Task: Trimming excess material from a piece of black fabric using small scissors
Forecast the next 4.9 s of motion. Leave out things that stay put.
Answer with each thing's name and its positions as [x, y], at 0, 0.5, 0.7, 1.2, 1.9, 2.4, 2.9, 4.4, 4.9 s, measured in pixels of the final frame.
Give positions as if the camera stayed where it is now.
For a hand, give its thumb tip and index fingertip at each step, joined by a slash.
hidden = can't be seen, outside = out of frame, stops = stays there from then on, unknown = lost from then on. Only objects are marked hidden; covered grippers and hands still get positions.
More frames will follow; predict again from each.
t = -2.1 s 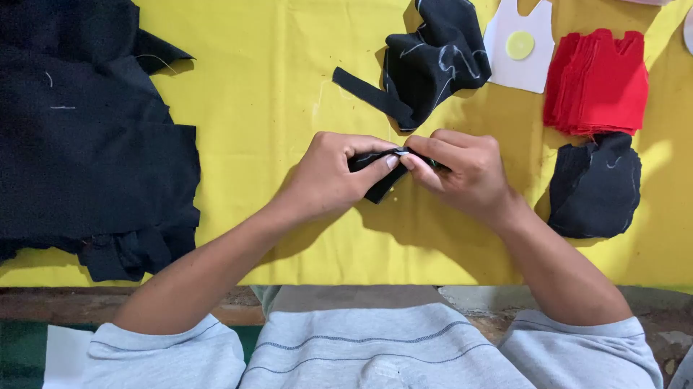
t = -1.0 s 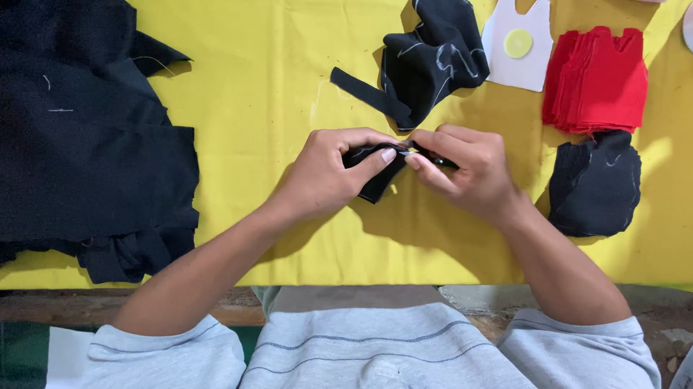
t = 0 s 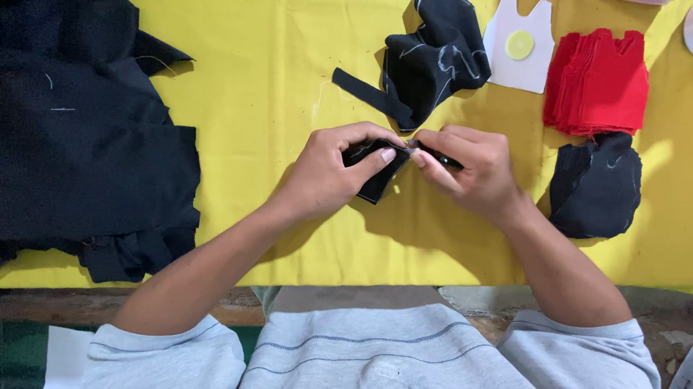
small black fabric piece: [376, 170] [377, 171] [377, 171] [378, 171] [381, 171] [386, 171] [390, 170] [385, 176] [383, 178]
red and green thread snips: [437, 156] [453, 151] [460, 144] [459, 150] [454, 160] [476, 166] [478, 162] [462, 162] [462, 162]
left hand: [390, 151]/[405, 139] [391, 155]/[406, 115] [393, 153]/[405, 131] [392, 154]/[405, 141] [392, 154]/[372, 135] [398, 167]/[393, 157] [398, 176]/[383, 166] [386, 151]/[401, 142] [387, 152]/[401, 144]
right hand: [417, 152]/[409, 143] [413, 151]/[410, 148] [427, 137]/[422, 136] [422, 144]/[418, 142] [420, 153]/[419, 157] [437, 168]/[442, 173] [439, 161]/[443, 167] unknown

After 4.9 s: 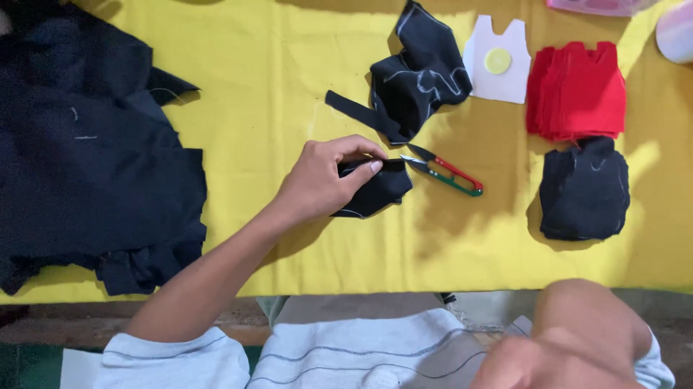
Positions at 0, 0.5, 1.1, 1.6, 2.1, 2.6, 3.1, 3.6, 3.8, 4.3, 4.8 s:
small black fabric piece: [372, 188] [375, 187] [371, 180] [369, 179] [369, 178] [368, 179] [370, 179] [363, 175] [365, 177] stops
red and green thread snips: [444, 172] [444, 172] [436, 157] [446, 145] [428, 160] [427, 165] [427, 164] [430, 164] [431, 163] [427, 168] [424, 167]

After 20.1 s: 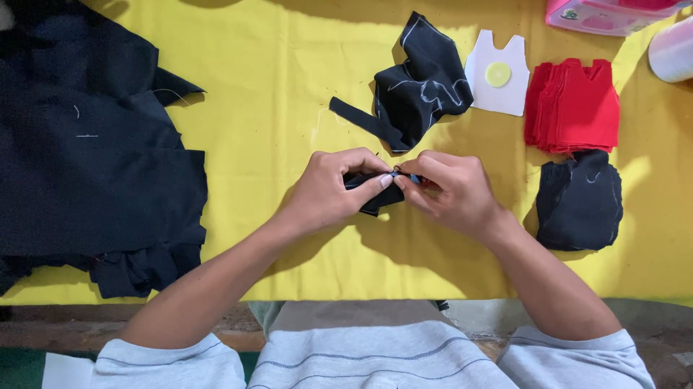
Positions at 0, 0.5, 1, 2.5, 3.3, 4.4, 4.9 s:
small black fabric piece: [375, 192] [374, 192] [374, 192] [375, 193] [387, 193] stops
red and green thread snips: [423, 180] [422, 182] [423, 183] [442, 175] [445, 174] [446, 175] [439, 179]
left hand: [385, 181]/[393, 175] [385, 181]/[394, 173] [384, 180]/[395, 172] [384, 185]/[388, 166] [383, 182]/[373, 178] [390, 187]/[398, 158] [392, 195]/[393, 181]
right hand: [401, 179]/[401, 175] [400, 180]/[401, 176] [398, 178]/[400, 177] [396, 203]/[395, 147] [416, 188]/[419, 183] [419, 189]/[418, 189] [412, 189]/[413, 190]

